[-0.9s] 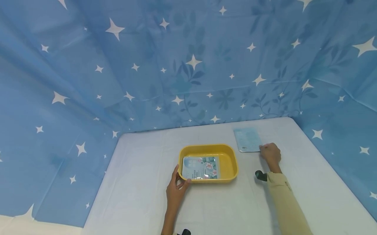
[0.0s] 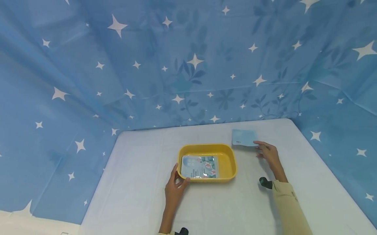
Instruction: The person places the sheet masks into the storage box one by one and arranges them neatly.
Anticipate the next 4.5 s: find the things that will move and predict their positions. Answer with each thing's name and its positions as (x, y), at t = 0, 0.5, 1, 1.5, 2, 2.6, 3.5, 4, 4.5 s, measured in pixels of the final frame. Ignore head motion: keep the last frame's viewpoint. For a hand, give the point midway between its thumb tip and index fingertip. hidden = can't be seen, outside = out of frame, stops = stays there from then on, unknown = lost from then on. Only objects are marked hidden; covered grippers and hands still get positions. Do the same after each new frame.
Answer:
light blue sheet mask packet with yellow print: (244, 138) (244, 136) (247, 133) (251, 143) (250, 150) (256, 146) (230, 148) (217, 155) (209, 159)
right hand: (261, 143) (258, 140) (262, 136) (270, 133) (269, 139) (275, 139) (246, 139) (231, 143) (223, 147)

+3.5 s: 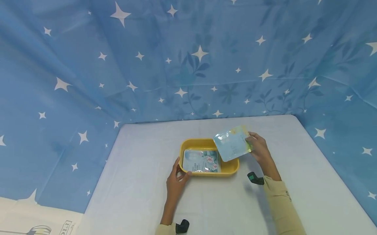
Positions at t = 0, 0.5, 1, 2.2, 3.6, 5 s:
light blue sheet mask packet with yellow print: (233, 144) (221, 150) (213, 154) (207, 158) (202, 160) (202, 160)
right hand: (249, 135) (234, 139) (226, 143) (225, 146) (219, 152) (220, 152)

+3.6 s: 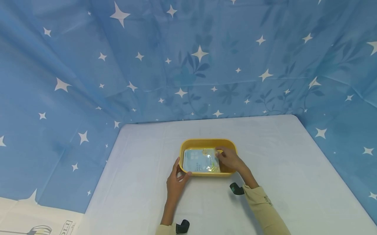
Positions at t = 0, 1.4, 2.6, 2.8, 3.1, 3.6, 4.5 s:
right hand: (219, 153) (220, 152) (230, 144) (239, 144) (248, 153) (250, 162) unknown

